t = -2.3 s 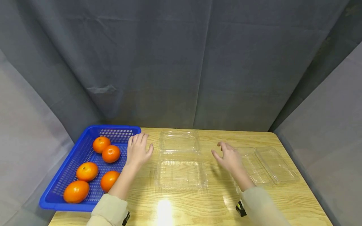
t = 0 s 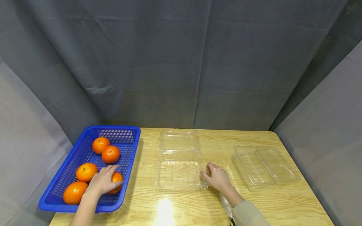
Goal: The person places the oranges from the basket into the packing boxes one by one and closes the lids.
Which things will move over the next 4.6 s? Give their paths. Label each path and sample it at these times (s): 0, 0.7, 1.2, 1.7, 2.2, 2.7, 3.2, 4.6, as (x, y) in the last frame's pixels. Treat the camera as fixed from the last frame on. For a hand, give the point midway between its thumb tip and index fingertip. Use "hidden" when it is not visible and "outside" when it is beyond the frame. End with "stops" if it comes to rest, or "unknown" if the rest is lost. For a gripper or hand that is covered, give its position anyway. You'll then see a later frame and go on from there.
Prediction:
orange: (113, 182) (113, 181) (113, 181) (111, 177) (108, 170) (111, 163) (119, 159) (159, 158)
left hand: (128, 171) (127, 174) (126, 174) (124, 170) (120, 163) (123, 158) (130, 155) (169, 156)

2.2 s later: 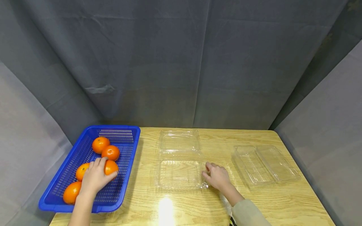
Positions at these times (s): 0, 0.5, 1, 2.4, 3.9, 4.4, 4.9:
orange: (108, 169) (111, 163) (119, 158) (159, 158) (184, 165) (190, 166) (192, 165)
left hand: (120, 163) (122, 158) (129, 154) (169, 155) (195, 163) (199, 164) (201, 163)

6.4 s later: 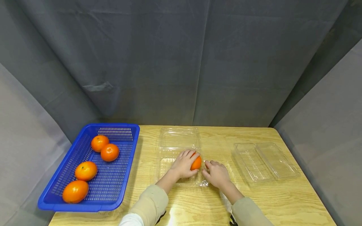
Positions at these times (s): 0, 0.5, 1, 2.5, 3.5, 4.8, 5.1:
left hand: (204, 160) (203, 160) (200, 158) (169, 158) (113, 158) (91, 182) (90, 184)

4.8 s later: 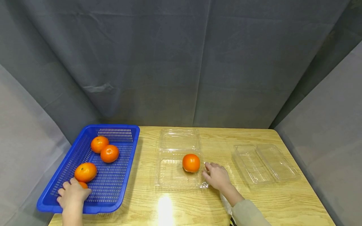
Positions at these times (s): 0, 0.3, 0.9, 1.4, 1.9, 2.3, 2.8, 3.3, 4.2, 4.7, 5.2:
orange: (78, 190) (78, 190) (78, 190) (78, 190) (80, 186) (84, 180) (98, 172) (112, 165) (144, 157) (159, 161) (170, 169)
left hand: (90, 183) (89, 185) (87, 184) (88, 184) (91, 181) (94, 175) (108, 168) (122, 161) (153, 157) (167, 161) (178, 168)

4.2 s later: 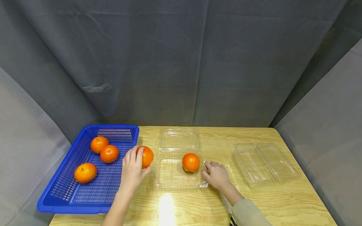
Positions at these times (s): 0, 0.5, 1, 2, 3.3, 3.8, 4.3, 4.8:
orange: (144, 157) (159, 161) (170, 168) (180, 172) stops
left hand: (153, 156) (167, 161) (178, 168) (188, 170) (189, 170) (190, 170) (188, 164) (176, 159)

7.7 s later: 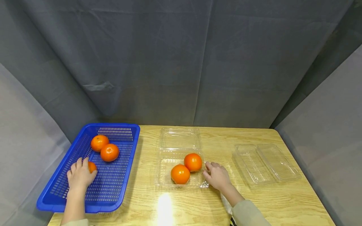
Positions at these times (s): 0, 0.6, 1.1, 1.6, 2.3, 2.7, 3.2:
orange: (87, 170) (87, 170) (87, 170) (87, 171) (90, 167) (96, 158) (109, 150)
left hand: (100, 163) (100, 164) (99, 167) (98, 167) (102, 163) (107, 155) (119, 147)

